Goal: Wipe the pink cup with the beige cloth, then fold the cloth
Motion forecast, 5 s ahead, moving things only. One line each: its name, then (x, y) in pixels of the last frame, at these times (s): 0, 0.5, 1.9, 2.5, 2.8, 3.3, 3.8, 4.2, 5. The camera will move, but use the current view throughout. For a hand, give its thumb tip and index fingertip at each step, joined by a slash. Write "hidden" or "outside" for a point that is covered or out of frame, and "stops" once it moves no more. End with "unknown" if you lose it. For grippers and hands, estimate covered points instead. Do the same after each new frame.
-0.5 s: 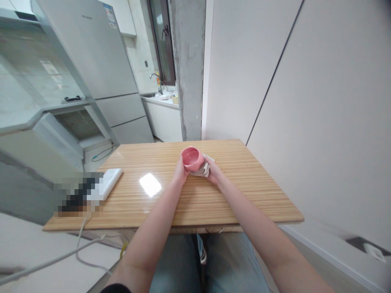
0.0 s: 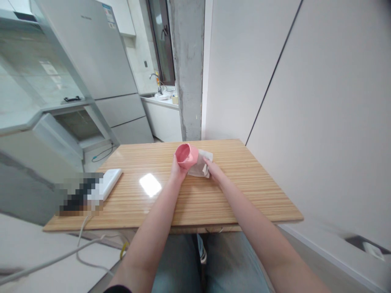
pink cup: (186, 155) (199, 159) (239, 155) stops
beige cloth: hidden hidden (204, 164) (204, 167) (194, 164) (193, 169) (198, 165) (194, 166) (193, 162)

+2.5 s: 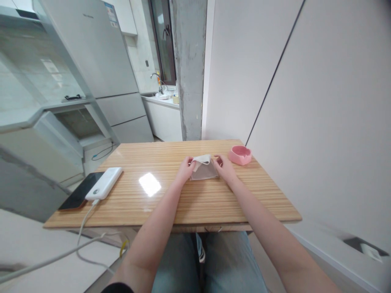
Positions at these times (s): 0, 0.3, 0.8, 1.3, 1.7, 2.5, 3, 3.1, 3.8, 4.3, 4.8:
beige cloth: (204, 167) (194, 163) (193, 168) (198, 165) (194, 165) (194, 162) (199, 167) (197, 166) (250, 185) (260, 183) (260, 183)
left hand: (196, 162)/(195, 163) (175, 153)/(173, 156) (171, 164)/(168, 165) (174, 165)/(174, 161) (175, 167)/(172, 159) (202, 169)/(209, 163) (195, 161)/(196, 161) (188, 159)/(190, 161) (195, 166)/(197, 169) (195, 170)/(198, 170) (195, 171)/(199, 171)
right hand: (213, 163)/(212, 158) (216, 166)/(218, 157) (214, 166)/(215, 165) (219, 165)/(219, 154) (213, 168)/(214, 165) (205, 175)/(204, 167) (204, 170)/(200, 164) (198, 176)/(197, 174) (241, 171)/(240, 172) (195, 168)/(192, 168) (196, 169)/(193, 169)

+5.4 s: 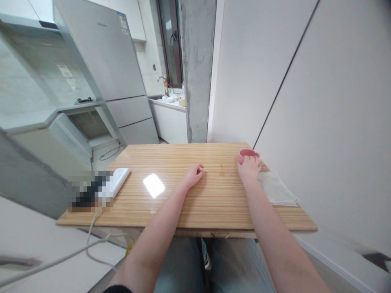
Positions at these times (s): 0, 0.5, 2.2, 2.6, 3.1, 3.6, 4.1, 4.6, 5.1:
pink cup: (248, 155) (209, 155) (144, 161) stops
beige cloth: (275, 189) (275, 189) (230, 185) (158, 188) (135, 190) stops
left hand: (203, 172)/(204, 170) (204, 171)/(205, 158) (184, 167)/(183, 155) (182, 186)/(178, 176) (176, 169)/(175, 162) (208, 167)/(211, 167) (209, 169)/(211, 172) (209, 170)/(211, 172) (165, 155)/(158, 150)
right hand: (241, 161)/(244, 159) (209, 167)/(209, 168) (214, 173)/(211, 175) (208, 171)/(205, 172) (217, 161)/(213, 161) (209, 166)/(206, 165) (209, 167)/(206, 168) (209, 167)/(206, 168) (212, 165)/(209, 168)

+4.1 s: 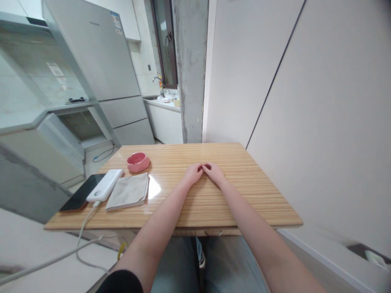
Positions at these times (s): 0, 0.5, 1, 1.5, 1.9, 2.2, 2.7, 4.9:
pink cup: (138, 162) (138, 162) (138, 162) (163, 155) (201, 165) (200, 164) (200, 166) (194, 153)
beige cloth: (129, 191) (129, 191) (129, 191) (129, 191) (129, 191) (129, 191) (133, 190) (203, 157)
left hand: (202, 169)/(204, 171) (202, 169)/(204, 171) (159, 156)/(152, 150) (170, 161)/(167, 160) (208, 176)/(206, 175) (205, 174)/(205, 171) (131, 182)/(136, 177) (196, 156)/(194, 154)
right hand: (202, 167)/(200, 168) (202, 167)/(200, 168) (205, 164)/(203, 168) (209, 159)/(204, 163) (208, 159)/(204, 160) (208, 159)/(203, 158) (208, 159)/(203, 158) (195, 166)/(195, 161)

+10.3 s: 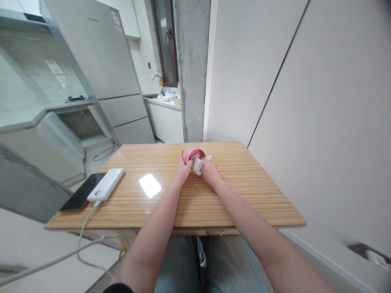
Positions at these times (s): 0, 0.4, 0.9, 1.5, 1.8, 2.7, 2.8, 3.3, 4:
left hand: (194, 160)/(184, 150) (199, 160)/(189, 152) (198, 159)/(184, 149) (198, 159)/(187, 151) (195, 157)/(184, 149) (190, 156)/(187, 158) (187, 155)/(185, 158) (181, 154)/(179, 157) (186, 152)/(185, 155)

